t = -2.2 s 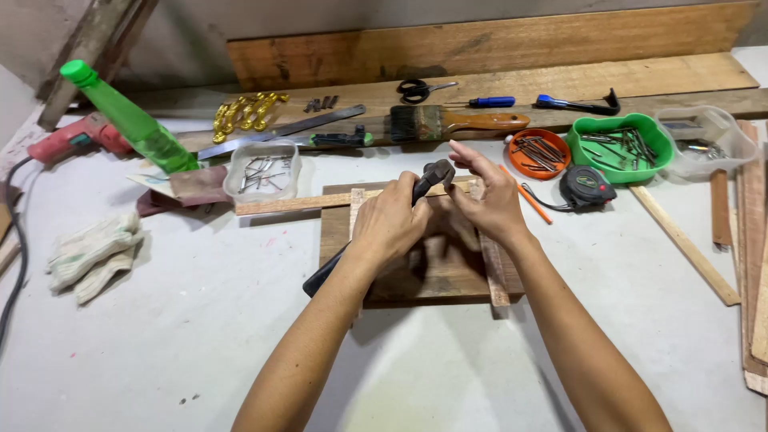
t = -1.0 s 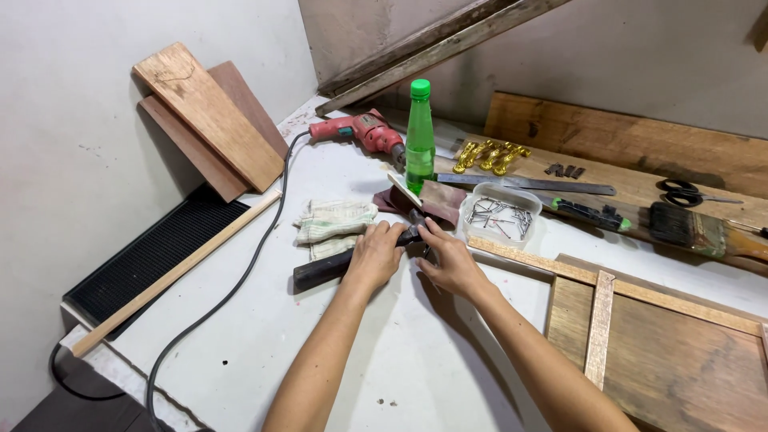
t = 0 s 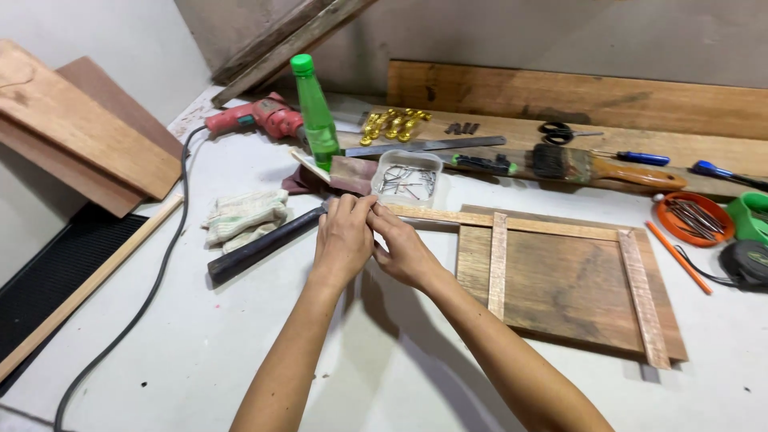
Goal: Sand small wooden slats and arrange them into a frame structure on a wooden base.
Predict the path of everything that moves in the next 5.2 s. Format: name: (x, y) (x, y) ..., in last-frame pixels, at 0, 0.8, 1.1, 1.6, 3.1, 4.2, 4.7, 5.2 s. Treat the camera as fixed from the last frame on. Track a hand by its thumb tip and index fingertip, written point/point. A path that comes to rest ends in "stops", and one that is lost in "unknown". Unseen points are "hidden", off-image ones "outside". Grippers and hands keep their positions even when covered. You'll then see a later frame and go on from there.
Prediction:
left hand: (365, 222)/(374, 198) (631, 301)/(647, 277) outside outside outside outside outside outside
right hand: (372, 248)/(360, 206) (628, 320)/(628, 288) outside outside outside outside outside outside

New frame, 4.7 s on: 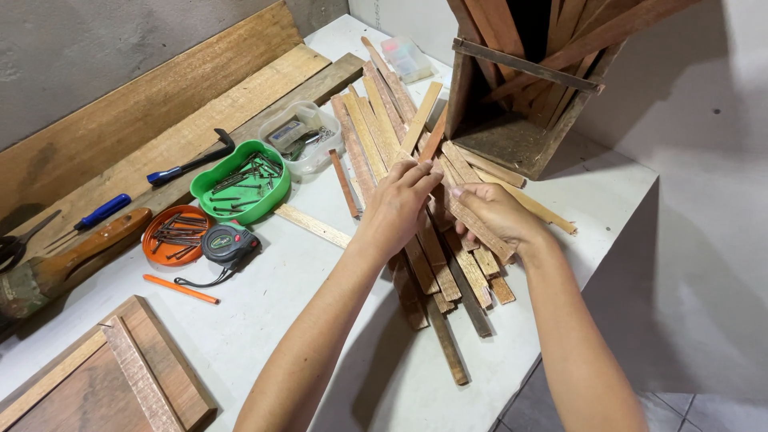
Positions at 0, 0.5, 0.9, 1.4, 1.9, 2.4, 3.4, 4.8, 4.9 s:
short wooden slat: (473, 222) (396, 216) (318, 255) (175, 361) outside outside outside outside outside
long reddish-brown wooden slat: (427, 154) (411, 184) (430, 175) (430, 175) (430, 175) hidden hidden hidden hidden
left hand: (420, 200)/(438, 169) (372, 222)/(377, 208) (282, 267)/(293, 259) (141, 396)/(138, 380) outside outside outside outside outside
right hand: (455, 193)/(445, 198) (402, 219)/(401, 213) (329, 265)/(323, 248) (184, 387)/(146, 374) outside outside outside outside outside

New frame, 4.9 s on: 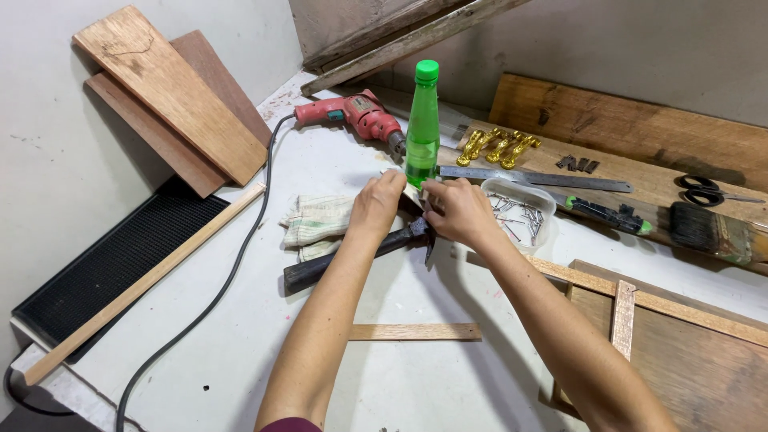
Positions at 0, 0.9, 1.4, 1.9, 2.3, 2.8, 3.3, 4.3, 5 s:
short wooden slat: (406, 331) (406, 331) (406, 331) (406, 331) (406, 331) (418, 342) (421, 344) (370, 354) (370, 354)
folded sandpaper sheet: (418, 198) (413, 186) (401, 230) (414, 306) (418, 314) (410, 328) (405, 324) (427, 307) (438, 305)
left hand: (396, 190)/(400, 187) (395, 173)/(396, 169) (385, 237)/(379, 219) (386, 343)/(403, 304) (421, 375)/(425, 325) (426, 369)/(406, 324) (417, 357)/(408, 322) (419, 311)/(432, 300) (430, 323)/(409, 289)
right hand: (431, 216)/(425, 187) (430, 180)/(421, 164) (412, 232)/(417, 182) (427, 329)/(420, 269) (447, 341)/(435, 296) (442, 368)/(443, 325) (450, 361)/(439, 327) (442, 312)/(464, 283) (442, 306)/(443, 290)

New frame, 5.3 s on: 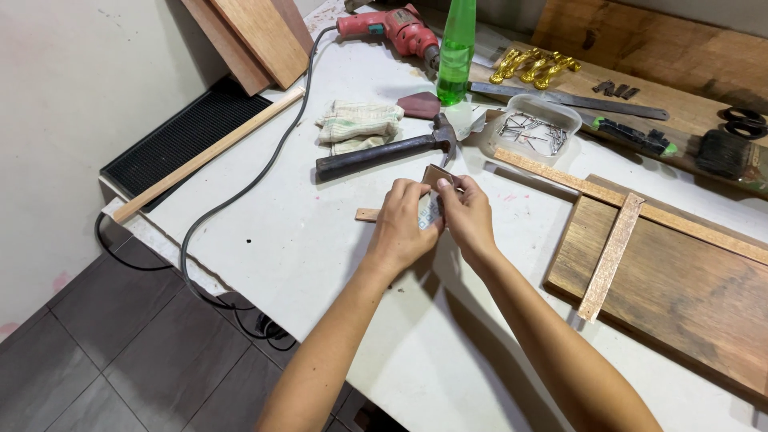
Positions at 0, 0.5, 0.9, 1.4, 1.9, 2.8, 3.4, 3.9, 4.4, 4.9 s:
short wooden slat: (372, 216) (426, 222) (424, 222) (425, 221) (429, 221) (422, 220) (416, 226) (415, 226) (408, 226) (418, 227)
folded sandpaper sheet: (433, 199) (420, 212) (423, 213) (424, 211) (427, 212) (428, 211) (416, 216) (375, 216) (348, 224) (379, 222)
left hand: (439, 221)/(427, 188) (424, 232)/(422, 217) (415, 230)/(424, 220) (419, 228)/(427, 218) (426, 228)/(431, 217) (435, 230)/(436, 221) (430, 230)/(432, 220) (386, 227)/(386, 222) (356, 238)/(359, 229) (390, 240)/(397, 227)
right hand: (442, 181)/(438, 183) (438, 244)/(453, 210) (450, 248)/(446, 226) (458, 247)/(455, 221) (462, 249)/(458, 221) (463, 245)/(455, 225) (467, 234)/(451, 224) (471, 232)/(441, 220) (463, 230)/(445, 218) (460, 231)/(447, 218)

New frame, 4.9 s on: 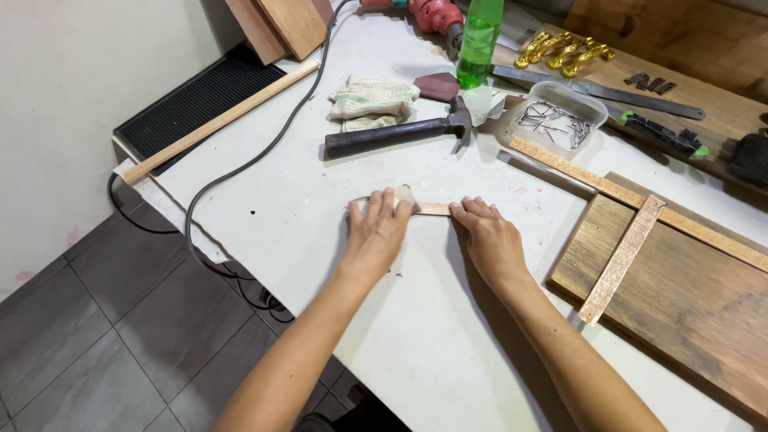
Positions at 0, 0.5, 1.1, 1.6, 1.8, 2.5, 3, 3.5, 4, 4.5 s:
folded sandpaper sheet: (384, 202) (421, 205) (398, 196) (397, 208) (398, 207) (432, 198) (481, 196) (429, 198) (411, 203) (462, 201)
left hand: (393, 221)/(401, 208) (434, 219)/(434, 213) (402, 202)/(402, 202) (358, 219)/(365, 204) (353, 214)/(357, 212) (365, 216)/(366, 216) (360, 216)/(363, 219) (365, 222)/(370, 215) (368, 219)/(372, 218) (363, 220)/(366, 221)
right hand: (464, 218)/(452, 203) (467, 224)/(453, 208) (467, 218)/(453, 200) (383, 238)/(383, 205) (386, 230)/(389, 213) (404, 215)/(403, 189) (449, 210)/(455, 190) (399, 223)/(403, 197) (396, 228)/(385, 196) (444, 211)/(443, 184)

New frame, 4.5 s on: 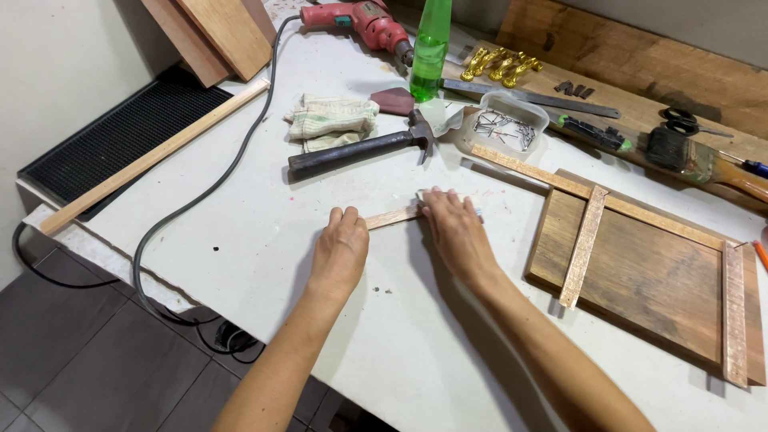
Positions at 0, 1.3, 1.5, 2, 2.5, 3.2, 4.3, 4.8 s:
folded sandpaper sheet: (449, 206) (483, 198) (459, 193) (406, 211) (404, 212) (436, 194) (445, 192) (436, 199)
right hand: (433, 218)/(428, 191) (458, 205)/(456, 184) (448, 205)/(448, 185) (399, 235)/(383, 203) (398, 233)/(378, 205) (432, 216)/(409, 188) (439, 206)/(417, 180) (434, 218)/(409, 191)

